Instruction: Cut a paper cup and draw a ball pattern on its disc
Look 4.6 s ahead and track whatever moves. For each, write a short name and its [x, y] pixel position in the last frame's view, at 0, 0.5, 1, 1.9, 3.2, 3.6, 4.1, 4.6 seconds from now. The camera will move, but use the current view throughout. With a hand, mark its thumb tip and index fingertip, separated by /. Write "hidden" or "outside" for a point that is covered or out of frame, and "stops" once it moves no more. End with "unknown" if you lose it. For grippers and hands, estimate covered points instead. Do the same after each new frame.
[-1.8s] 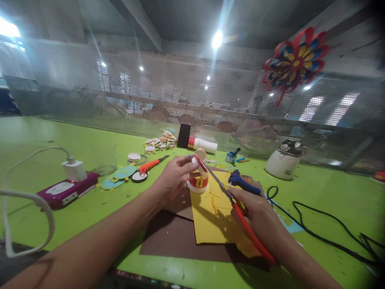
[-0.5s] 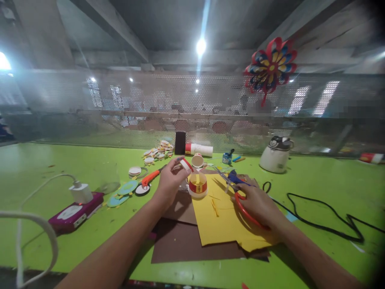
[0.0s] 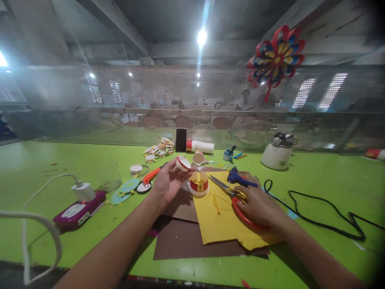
cut red and yellow paper cup body: [199, 184] [199, 184] [199, 184] [199, 184] [192, 189] [212, 164] [219, 161] [212, 157]
left hand: [179, 158]/[183, 160] [175, 161]/[179, 163] [173, 160]/[176, 164] [183, 162]/[186, 168] [178, 162]/[182, 167] [175, 157]/[178, 163] [183, 162]/[186, 167] [185, 162]/[187, 168]
right hand: [237, 198]/[234, 192] [226, 180]/[221, 172] [208, 170]/[204, 173] [202, 161]/[202, 160] [201, 195]/[196, 194] [220, 171]/[219, 174] [218, 157]/[221, 156] [215, 153]/[217, 150]

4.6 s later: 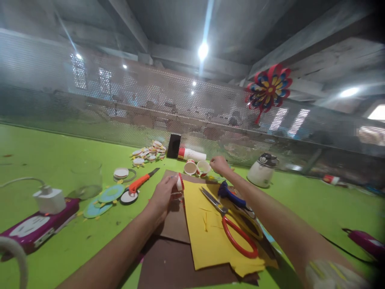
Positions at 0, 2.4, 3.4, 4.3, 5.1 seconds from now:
scissors with red and yellow handles: [224, 211] [224, 211] [225, 213] [227, 193] [222, 210]
white paper cup base disc with red rim: [180, 182] [185, 187] [188, 190] [186, 182] [197, 189]
left hand: [181, 174]/[182, 180] [186, 179]/[187, 182] [191, 179]/[193, 180] [182, 175]/[193, 172] [198, 193]/[196, 183]
right hand: [207, 164]/[209, 162] [205, 157]/[205, 158] [242, 238]/[226, 211] [225, 204]/[217, 183] [227, 219]/[218, 203]

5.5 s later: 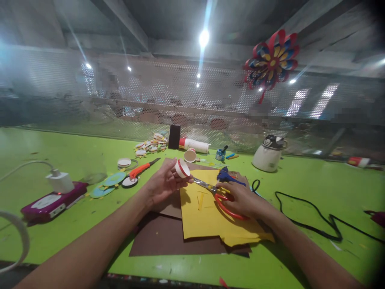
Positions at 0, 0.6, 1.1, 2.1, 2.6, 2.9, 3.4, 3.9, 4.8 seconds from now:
white paper cup base disc with red rim: [183, 169] [187, 171] [202, 189] [184, 172] [176, 165] [181, 168] [179, 168] [186, 171] [190, 175]
left hand: [180, 159]/[187, 168] [189, 180]/[191, 165] [207, 201]/[207, 180] unknown
right hand: [225, 201]/[216, 187] [221, 199]/[217, 188] [206, 202]/[205, 183] [216, 187]/[213, 186] [217, 188]/[215, 192] stops

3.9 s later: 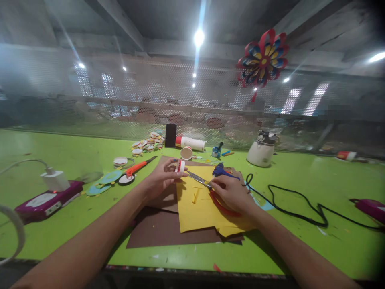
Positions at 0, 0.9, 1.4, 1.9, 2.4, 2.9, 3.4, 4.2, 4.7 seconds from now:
white paper cup base disc with red rim: [181, 166] [185, 170] [178, 175] [178, 168] [195, 191] [199, 185] [168, 155] [181, 181] [190, 198]
left hand: [185, 174]/[181, 162] [189, 176]/[189, 164] [185, 180]/[183, 162] [178, 159]/[183, 164] [197, 175]/[205, 197] [199, 193]/[199, 176] [175, 153]/[169, 155] unknown

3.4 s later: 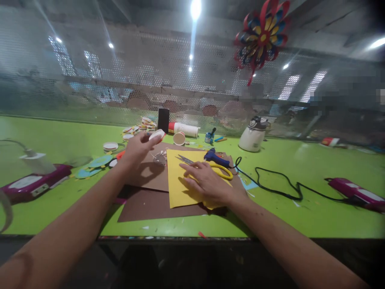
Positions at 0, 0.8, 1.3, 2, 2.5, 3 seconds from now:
white paper cup base disc with red rim: [157, 136] [170, 162] [178, 178] stops
right hand: [186, 177]/[181, 166] [202, 162]/[199, 164] [210, 155]/[207, 159] [213, 153]/[209, 157] [209, 156]/[206, 162] [193, 183]/[189, 174]

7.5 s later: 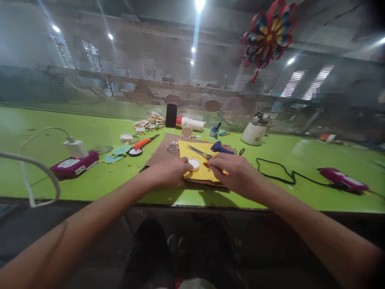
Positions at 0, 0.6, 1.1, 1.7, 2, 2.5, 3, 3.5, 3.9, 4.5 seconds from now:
left hand: [185, 183]/[192, 173] [192, 169]/[195, 151] [195, 170]/[196, 153] [194, 171]/[194, 155] [194, 170]/[192, 159] [194, 171]/[193, 164] [194, 172]/[194, 169] [194, 173]/[195, 169] [194, 175]/[193, 168] [196, 176]/[196, 167]
right hand: [210, 166]/[208, 171] [201, 161]/[199, 163] [203, 161]/[200, 164] [208, 153]/[207, 156] [214, 146]/[212, 150] [233, 130]/[229, 135] [210, 162]/[214, 164] [212, 156]/[212, 156] [176, 151]/[179, 148] [182, 150]/[184, 147]

